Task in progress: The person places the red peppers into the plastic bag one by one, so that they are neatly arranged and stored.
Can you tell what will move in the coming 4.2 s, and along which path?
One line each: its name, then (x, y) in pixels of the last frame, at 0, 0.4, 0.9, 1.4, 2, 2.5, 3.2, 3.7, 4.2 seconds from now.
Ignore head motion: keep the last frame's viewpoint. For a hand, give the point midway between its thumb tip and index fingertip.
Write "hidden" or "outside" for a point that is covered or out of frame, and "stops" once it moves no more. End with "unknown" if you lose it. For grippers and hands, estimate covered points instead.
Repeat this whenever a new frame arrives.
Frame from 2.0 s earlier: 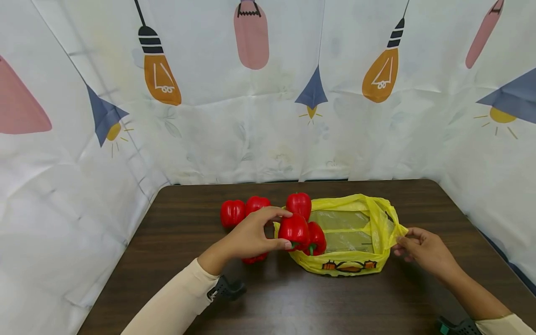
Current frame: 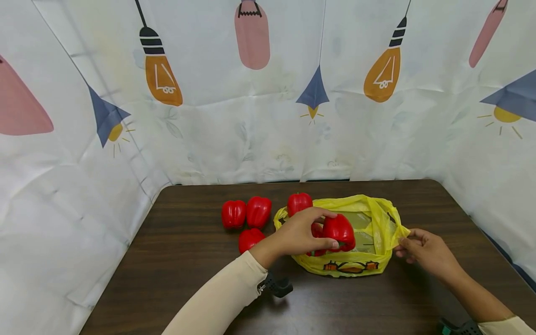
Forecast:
red bell pepper: (339, 233) (341, 233) (342, 238) (342, 245) stops
left hand: (330, 233) (333, 233) (336, 240) (333, 242) (315, 238) (296, 235) (272, 231) (248, 225) (230, 220)

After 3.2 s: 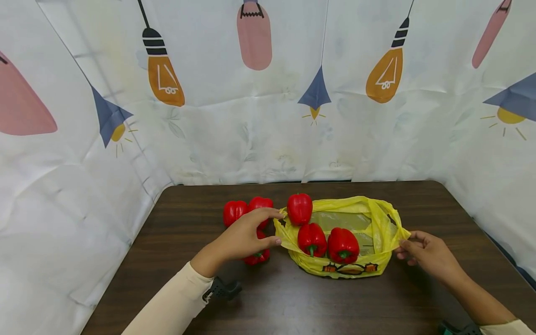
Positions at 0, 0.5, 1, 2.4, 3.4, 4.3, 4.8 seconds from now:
red bell pepper: (235, 213) (235, 213) (235, 213) (236, 214) (232, 208) (258, 205) (278, 208)
left hand: (273, 231) (249, 226) (232, 221) (225, 216) (220, 210) (245, 209) (265, 211)

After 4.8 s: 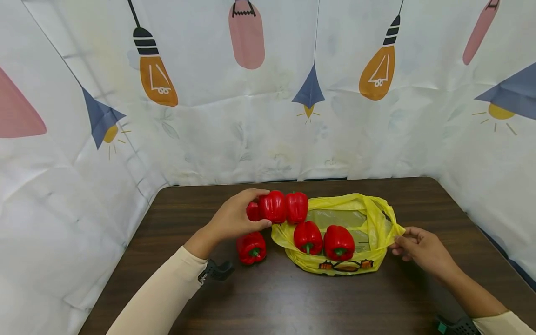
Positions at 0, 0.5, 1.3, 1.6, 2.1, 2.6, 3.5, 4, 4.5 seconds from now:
red bell pepper: (273, 207) (288, 207) (308, 208) (312, 207) (319, 206) (322, 207) (323, 214) stops
left hand: (261, 210) (276, 210) (299, 210) (304, 208) (311, 207) (314, 208) (318, 212) (302, 208) (285, 207)

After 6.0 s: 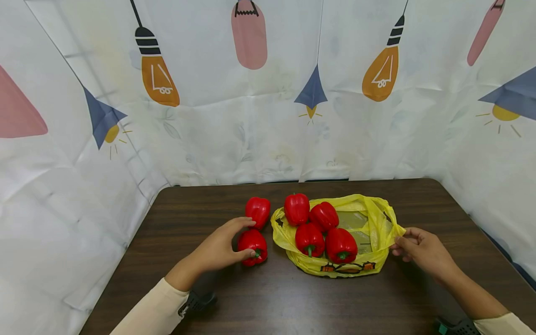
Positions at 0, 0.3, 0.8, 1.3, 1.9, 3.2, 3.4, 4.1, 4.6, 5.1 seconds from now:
red bell pepper: (253, 248) (253, 248) (252, 247) (252, 247) (261, 241) (300, 236) (307, 237) (329, 238) (344, 235) (355, 233)
left hand: (245, 242) (243, 247) (241, 248) (239, 248) (248, 244) (287, 239) (294, 239) (318, 239) (333, 237) (346, 235)

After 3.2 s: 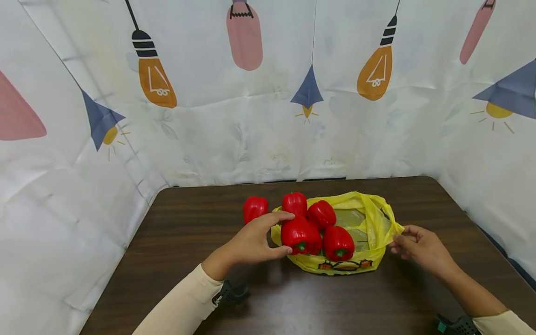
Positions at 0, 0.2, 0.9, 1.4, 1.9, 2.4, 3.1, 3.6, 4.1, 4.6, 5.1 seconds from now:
red bell pepper: (297, 234) (304, 235) (326, 236) (341, 233) (352, 231) (361, 230) (369, 233) (369, 245) stops
left hand: (285, 238) (291, 238) (315, 237) (330, 235) (342, 232) (352, 231) (361, 234) (361, 237) (349, 235) (321, 231) (302, 227)

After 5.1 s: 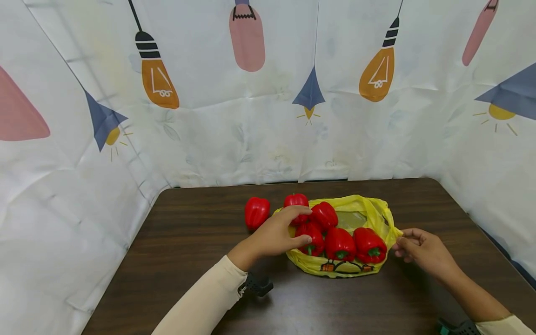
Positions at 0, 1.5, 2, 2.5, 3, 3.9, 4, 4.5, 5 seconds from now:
left hand: (303, 228) (250, 217) (244, 214) stops

